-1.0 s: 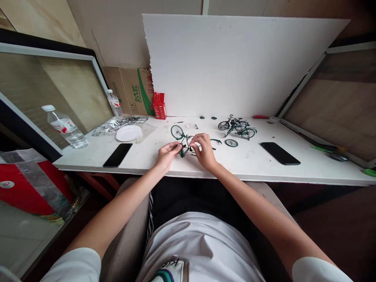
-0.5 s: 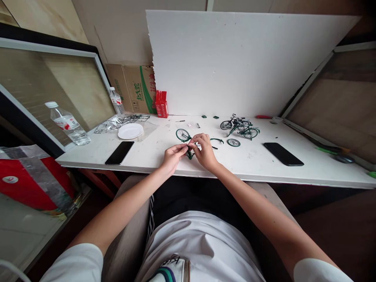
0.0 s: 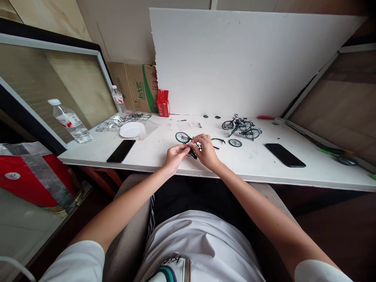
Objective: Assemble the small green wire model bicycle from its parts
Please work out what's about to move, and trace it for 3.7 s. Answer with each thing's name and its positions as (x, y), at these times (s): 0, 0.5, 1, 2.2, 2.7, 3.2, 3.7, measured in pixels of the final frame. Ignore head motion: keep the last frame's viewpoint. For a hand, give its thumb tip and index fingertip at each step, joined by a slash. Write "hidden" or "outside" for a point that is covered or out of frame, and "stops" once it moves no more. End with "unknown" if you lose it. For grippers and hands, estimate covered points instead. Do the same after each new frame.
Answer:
tiny metal screwdriver: hidden hidden (194, 147) (211, 145) (211, 145) (213, 148) hidden
right hand: (190, 143)/(191, 145) (188, 145)/(189, 147) (194, 147)/(187, 147) (216, 147)/(216, 148) (216, 146)/(215, 148) (221, 131)/(218, 135) (209, 134)/(206, 134)

